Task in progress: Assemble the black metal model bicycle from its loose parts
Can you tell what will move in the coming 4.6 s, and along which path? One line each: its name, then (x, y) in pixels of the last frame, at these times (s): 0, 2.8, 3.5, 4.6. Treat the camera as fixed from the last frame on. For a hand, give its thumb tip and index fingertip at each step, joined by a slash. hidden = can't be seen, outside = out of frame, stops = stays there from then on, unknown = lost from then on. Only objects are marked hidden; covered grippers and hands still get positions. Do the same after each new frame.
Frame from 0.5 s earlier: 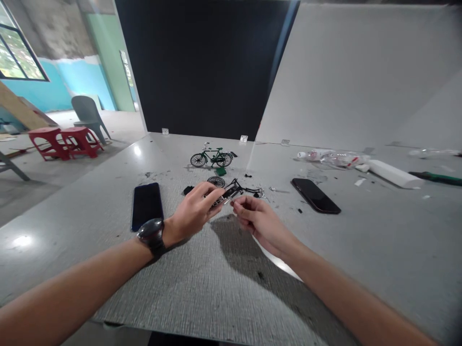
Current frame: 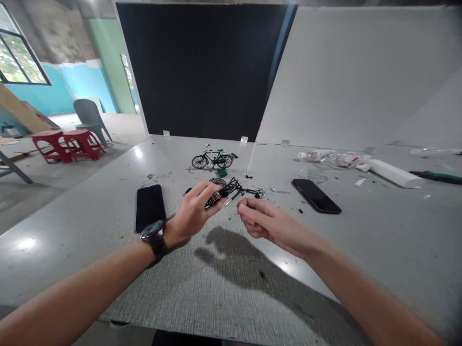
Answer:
black model bicycle frame with rear wheel: (219, 193) (222, 197) (231, 203) (226, 201)
left hand: (225, 201)/(224, 191) (224, 205)/(224, 195) (225, 208)/(233, 200) (219, 207)/(234, 205)

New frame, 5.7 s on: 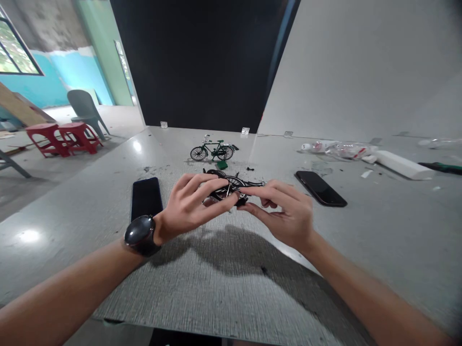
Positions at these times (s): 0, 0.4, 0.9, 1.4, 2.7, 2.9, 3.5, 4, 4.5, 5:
black model bicycle frame with rear wheel: (227, 188) (230, 186) (229, 190) (236, 195) (223, 192) (222, 190) (220, 187) (226, 186) stops
left hand: (223, 200)/(237, 196) (221, 196)/(240, 196) (225, 198)/(240, 196) (226, 202)/(234, 197) (229, 193)/(228, 185) (221, 182)/(221, 182) (215, 175)/(218, 173) (222, 184)/(224, 174) (223, 185)/(225, 174) (225, 194)/(230, 180)
right hand: (244, 203)/(241, 192) (249, 203)/(244, 196) (255, 201)/(248, 191) (251, 199)/(243, 189) (237, 198)/(236, 184) (239, 196)/(240, 181) (237, 197)/(235, 199) (234, 200)/(236, 204) (235, 198)/(239, 204) (238, 195)/(241, 204)

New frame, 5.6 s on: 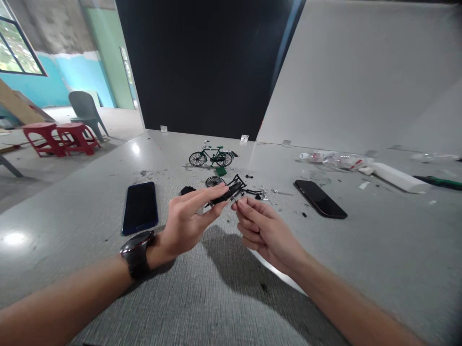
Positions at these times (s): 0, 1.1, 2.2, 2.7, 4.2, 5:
black model bicycle frame with rear wheel: (227, 191) (239, 199) (239, 191) (235, 203) (217, 188) (221, 189)
small black-handled screwdriver: (240, 197) hidden hidden hidden hidden (292, 195)
left hand: (224, 203)/(228, 188) (233, 200)/(223, 222) (236, 212)/(220, 227) (237, 218)/(218, 233) (223, 200)/(211, 219) (227, 204)/(213, 221)
right hand: (239, 199)/(236, 212) (244, 209)/(241, 199) (248, 190)/(248, 207) (239, 199)/(244, 215) (268, 187)/(265, 173) (283, 197)/(279, 199)

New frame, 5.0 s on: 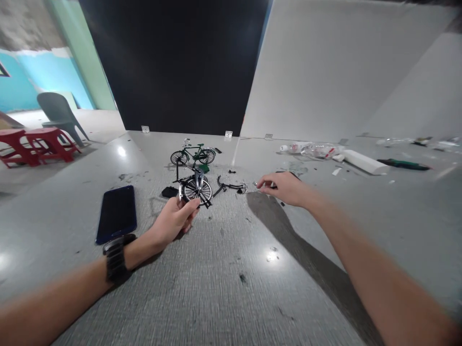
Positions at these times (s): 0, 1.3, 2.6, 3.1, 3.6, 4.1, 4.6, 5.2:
small black-handled screwdriver: (269, 185) (257, 184) (249, 187) (250, 187) (250, 186) (254, 183) (231, 197) (222, 202)
right hand: (260, 188)/(258, 190) (253, 184)/(245, 186) (248, 186)/(240, 188) (248, 186)/(240, 187) (248, 185)/(242, 188) (243, 180)/(238, 182) (221, 196)/(216, 195) (218, 199)/(213, 197)

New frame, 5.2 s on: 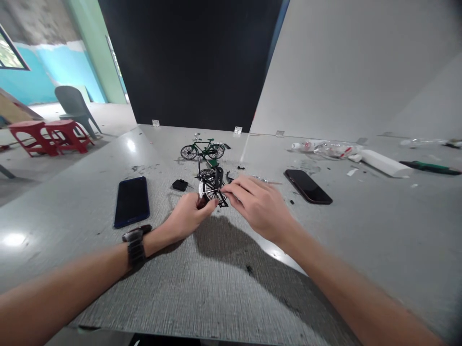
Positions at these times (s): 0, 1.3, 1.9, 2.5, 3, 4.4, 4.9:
black model bicycle frame with rear wheel: (212, 185) (211, 186) (212, 185) (213, 184) (213, 185) (220, 190) (221, 192)
small black-handled screwdriver: (234, 196) (231, 196) (239, 190) hidden hidden (234, 193) (241, 180)
right hand: (230, 192)/(225, 191) (234, 195)/(225, 195) (236, 194)/(227, 194) (230, 193)/(226, 194) (232, 193)/(226, 193) (239, 192)/(226, 193) (236, 184)/(230, 174)

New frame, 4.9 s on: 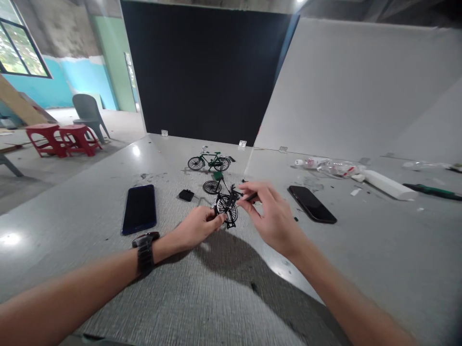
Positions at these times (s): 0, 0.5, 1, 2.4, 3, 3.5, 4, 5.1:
black model bicycle frame with rear wheel: (227, 206) (228, 207) (227, 216) (224, 218) (222, 219) (222, 218) (219, 214) (219, 211)
small black-handled screwdriver: (248, 197) (249, 193) (238, 199) (237, 204) (236, 210) (241, 210) (236, 205) (233, 200)
left hand: (226, 215)/(212, 230) (228, 211)/(218, 227) (227, 220)/(218, 234) (226, 224)/(218, 237) (225, 225)/(218, 239) (225, 226)/(217, 238) (222, 222)/(216, 232) (220, 221)/(215, 231)
right hand: (243, 200)/(238, 191) (246, 195)/(242, 181) (238, 201)/(230, 187) (233, 204)/(236, 201) (237, 206)/(237, 205) (234, 210)/(241, 208) (232, 205)/(231, 205) (230, 198)/(230, 198)

